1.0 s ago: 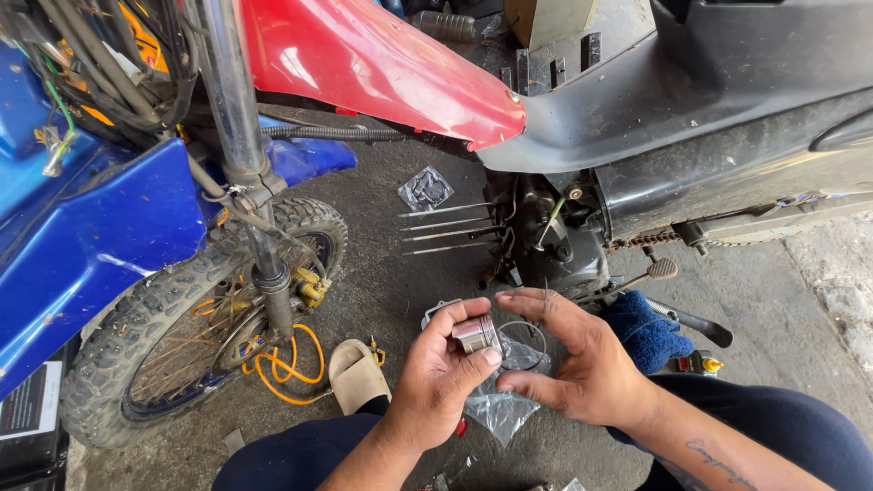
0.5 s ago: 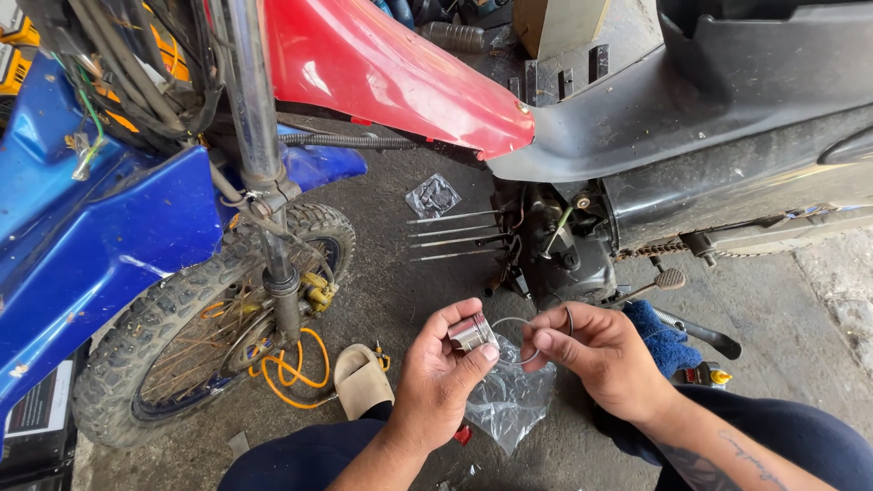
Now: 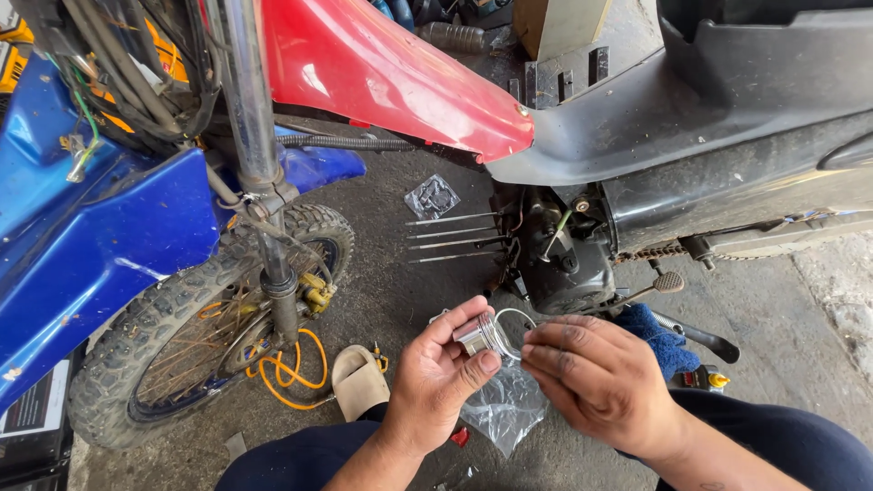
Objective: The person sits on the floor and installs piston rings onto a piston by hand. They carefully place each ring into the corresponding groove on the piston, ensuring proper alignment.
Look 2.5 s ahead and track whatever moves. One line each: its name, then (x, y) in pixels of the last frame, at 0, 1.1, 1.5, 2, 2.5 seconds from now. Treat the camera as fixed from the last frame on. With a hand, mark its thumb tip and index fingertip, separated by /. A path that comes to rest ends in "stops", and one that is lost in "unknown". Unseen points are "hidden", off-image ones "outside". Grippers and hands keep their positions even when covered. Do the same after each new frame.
thin silver piston ring: (514, 334) (500, 341) (495, 341) (495, 343) (490, 337)
thin dark piston ring: (569, 353) (547, 366) (542, 368) (547, 365) (532, 359)
right hand: (531, 369)/(527, 354) (527, 382)/(512, 363) (521, 378)/(508, 361) (514, 380)/(510, 358) (504, 365)/(506, 365)

